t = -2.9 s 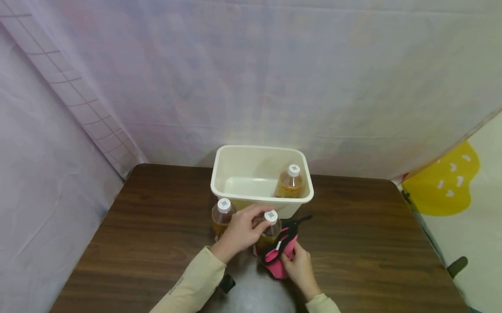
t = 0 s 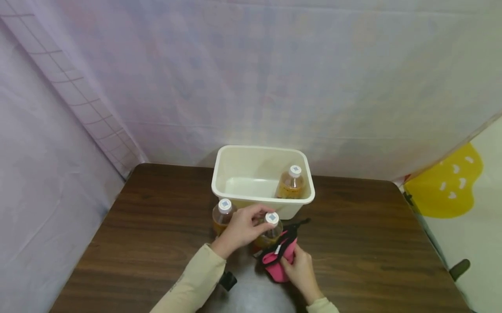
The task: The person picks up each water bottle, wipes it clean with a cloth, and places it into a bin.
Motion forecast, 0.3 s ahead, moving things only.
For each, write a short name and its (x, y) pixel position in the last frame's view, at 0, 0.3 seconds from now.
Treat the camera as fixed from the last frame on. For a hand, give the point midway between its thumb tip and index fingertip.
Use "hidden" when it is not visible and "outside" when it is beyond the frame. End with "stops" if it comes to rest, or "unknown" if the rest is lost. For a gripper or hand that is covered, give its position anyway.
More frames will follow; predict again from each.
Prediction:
pink cloth with black trim: (281, 255) (285, 244)

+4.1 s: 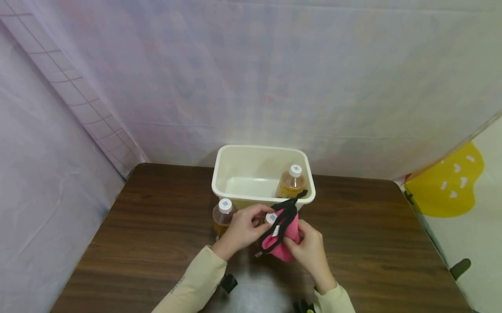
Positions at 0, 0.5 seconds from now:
pink cloth with black trim: (283, 231) (286, 242)
right hand: (292, 230) (295, 242)

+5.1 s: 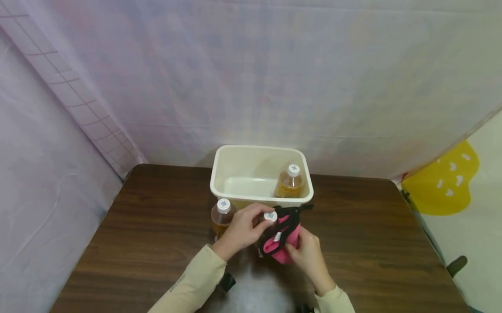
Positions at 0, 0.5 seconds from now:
pink cloth with black trim: (283, 236) (281, 251)
right hand: (294, 236) (289, 246)

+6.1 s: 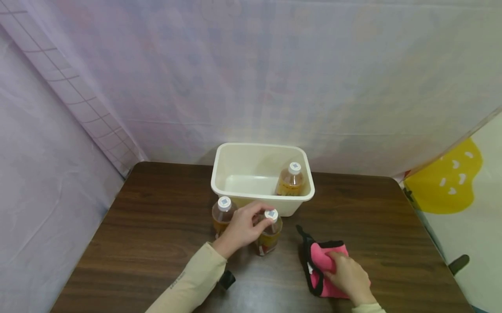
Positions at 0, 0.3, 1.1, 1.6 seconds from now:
right hand: (330, 261) (330, 257) (331, 251) (328, 218)

